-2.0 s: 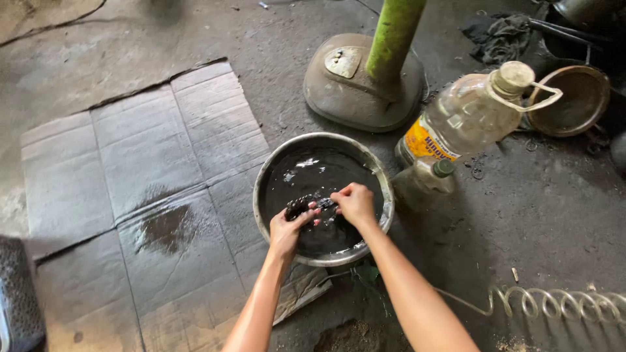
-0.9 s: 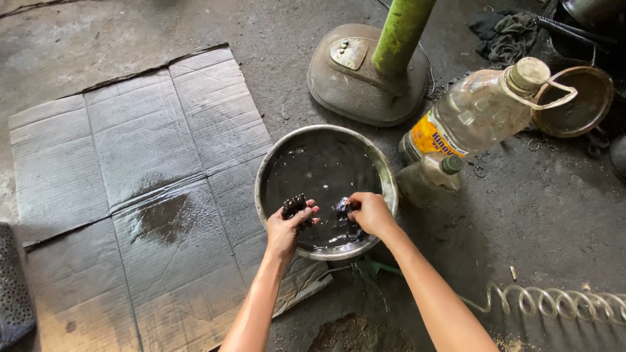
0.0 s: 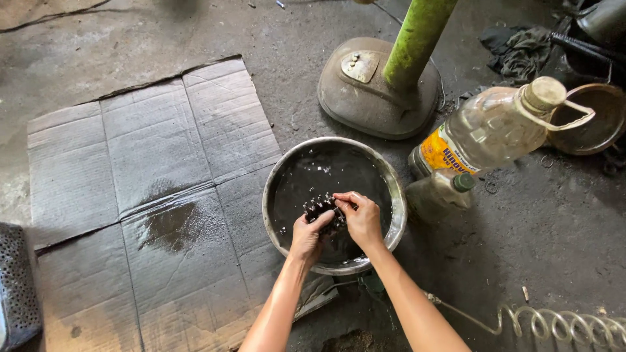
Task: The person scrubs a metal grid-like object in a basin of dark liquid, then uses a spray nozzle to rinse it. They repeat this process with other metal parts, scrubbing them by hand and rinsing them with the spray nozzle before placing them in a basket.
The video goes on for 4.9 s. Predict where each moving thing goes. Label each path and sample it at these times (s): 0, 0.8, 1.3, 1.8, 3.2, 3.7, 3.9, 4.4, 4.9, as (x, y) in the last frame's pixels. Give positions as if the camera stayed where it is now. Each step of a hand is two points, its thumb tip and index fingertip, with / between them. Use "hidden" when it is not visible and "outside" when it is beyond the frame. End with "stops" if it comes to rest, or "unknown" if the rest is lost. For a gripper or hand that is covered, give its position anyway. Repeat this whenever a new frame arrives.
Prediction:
bunch of dark curved metal parts: (322, 212) (310, 206) (310, 212) (316, 212) (319, 207) (294, 208) (291, 204) (296, 211) (299, 218)
left hand: (333, 212)/(327, 212) (312, 203)/(314, 191) (311, 210)/(311, 199) (319, 211)/(314, 204) (285, 190)/(319, 193) (249, 185)/(290, 177) (248, 181)/(287, 175) (258, 190)/(282, 181) (256, 200)/(299, 195)
right hand: (335, 203)/(332, 198) (354, 202)/(349, 191) (347, 206)/(356, 196) (333, 207)/(339, 206) (309, 228)/(334, 188) (320, 202)/(326, 188) (307, 212)/(310, 205) (332, 206)/(322, 202) (344, 203)/(347, 190)

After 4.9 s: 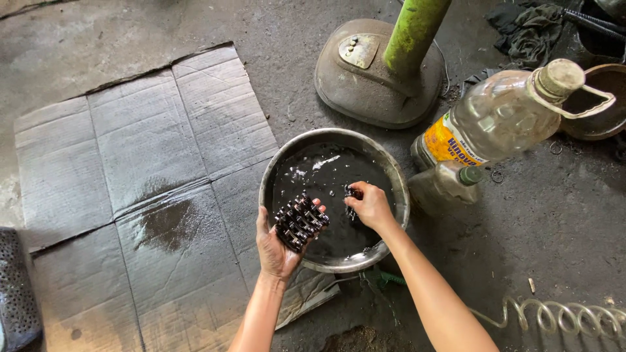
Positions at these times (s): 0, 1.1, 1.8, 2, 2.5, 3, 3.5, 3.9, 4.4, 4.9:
bunch of dark curved metal parts: (300, 222) (298, 225) (308, 227) (316, 221) (310, 220) (309, 214) (304, 213) (307, 219) (304, 224) (311, 220)
left hand: (255, 205)/(300, 198) (252, 207)/(291, 198) (261, 212)/(308, 202) (270, 208)/(308, 198) (269, 204)/(303, 198) (256, 199)/(301, 187) (254, 198)/(292, 188) (258, 200)/(292, 192) (256, 208)/(286, 198) (264, 209)/(303, 203)
right hand: (347, 202)/(350, 188) (332, 200)/(335, 193) (358, 195)/(365, 187) (334, 205)/(341, 196) (333, 205)/(333, 197) (338, 198)/(332, 199) (352, 214)/(344, 205) (347, 214)/(336, 205) (347, 198)/(349, 187) (333, 200)/(338, 199)

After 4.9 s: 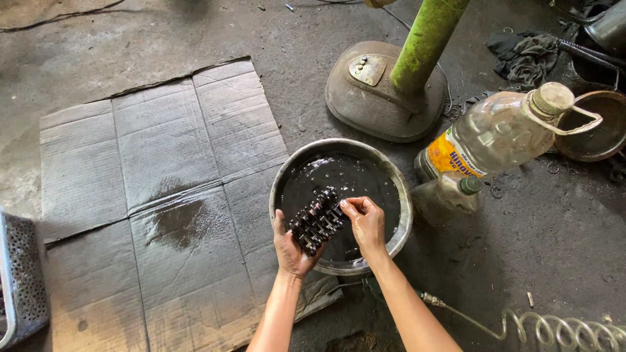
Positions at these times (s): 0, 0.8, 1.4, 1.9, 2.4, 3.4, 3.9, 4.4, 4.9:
bunch of dark curved metal parts: (317, 222) (326, 213) (331, 205) (323, 214) (326, 218) (332, 220) (328, 225) (329, 216) (328, 214)
left hand: (274, 209)/(310, 205) (280, 193)/(326, 194) (323, 175)/(335, 193) (311, 204)/(318, 204) (315, 208)/(322, 202) (322, 218)/(326, 205) (325, 223)/(326, 209) (327, 216)/(329, 215) (307, 203)/(321, 204)
right hand: (338, 205)/(343, 205) (311, 236)/(339, 188) (315, 215)/(335, 192) (327, 229)/(330, 209) (347, 221)/(350, 207) (349, 205)/(360, 189) (350, 216)/(349, 202) (326, 226)/(347, 202) (314, 234)/(340, 199)

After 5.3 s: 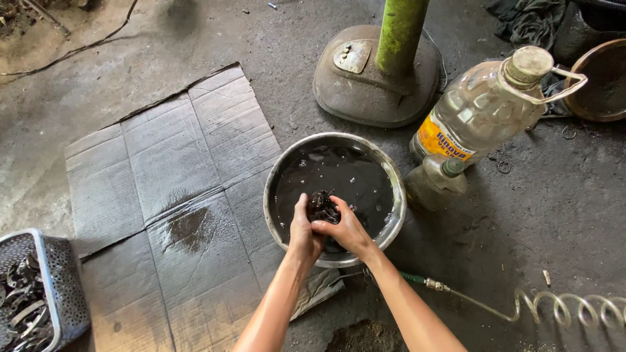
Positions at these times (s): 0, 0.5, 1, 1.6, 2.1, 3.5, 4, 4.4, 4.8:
bunch of dark curved metal parts: (322, 209) (322, 207) (322, 216) (322, 221) (324, 221) (323, 212) (320, 215) (324, 215) (307, 212)
left hand: (301, 196)/(319, 198) (310, 193)/(320, 196) (284, 201)/(315, 199) (287, 205)/(314, 203) (295, 204)/(317, 205) (310, 206)/(317, 199) (281, 203)/(317, 197) (314, 196)/(327, 199) (299, 206)/(305, 198)
right hand: (309, 228)/(328, 198) (301, 223)/(327, 189) (344, 207)/(349, 193) (332, 215)/(339, 195) (328, 215)/(330, 199) (337, 207)/(332, 191) (316, 225)/(331, 198) (308, 226)/(322, 199) (313, 234)/(309, 213)

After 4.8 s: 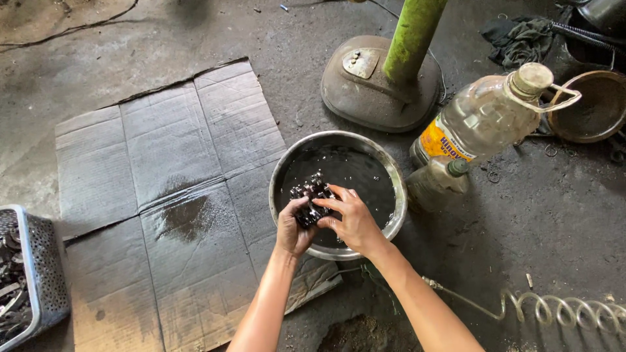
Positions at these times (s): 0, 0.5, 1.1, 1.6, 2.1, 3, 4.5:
bunch of dark curved metal parts: (312, 202) (312, 203) (318, 203) (321, 203) (319, 205) (327, 175) (322, 159)
left hand: (304, 197)/(310, 190) (304, 199)/(307, 192) (290, 186)/(319, 190) (325, 190)/(326, 189) (316, 191)/(317, 195) (346, 189)/(317, 164) (335, 177)/(303, 147)
right hand: (317, 224)/(314, 203) (316, 225)/(317, 203) (306, 223)/(322, 195) (321, 201)/(329, 189) (320, 228)/(322, 198) (362, 197)/(366, 183) (367, 287)/(367, 300)

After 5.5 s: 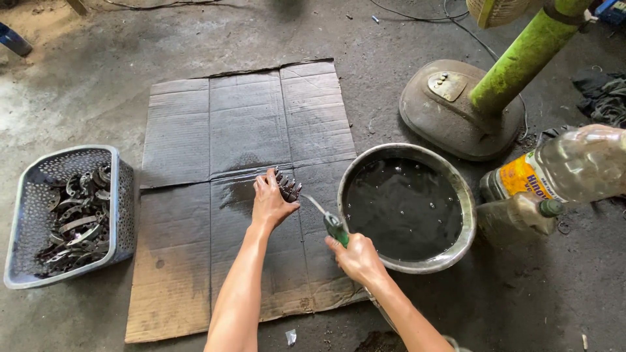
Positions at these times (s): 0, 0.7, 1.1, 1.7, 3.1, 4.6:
bunch of dark curved metal parts: (286, 187) (297, 191) (294, 189) (279, 177) (278, 188) (268, 186)
green-handled spray nozzle: (335, 229) (326, 210) (331, 214) (333, 237) (335, 228) (324, 227)
translucent coiled hose: (449, 345) (468, 345) (467, 342) (454, 340) (454, 329) (486, 324)
left hand: (296, 207)/(273, 170) (307, 210)/(288, 169) (305, 210)/(286, 169) (294, 185)/(272, 169) (284, 171)/(279, 182) (261, 170)/(268, 173)
right hand: (325, 241)/(336, 266) (319, 218)/(324, 245) (324, 226)/(331, 252) (323, 251)/(334, 260) (328, 241)/(339, 253) (318, 240)/(335, 238)

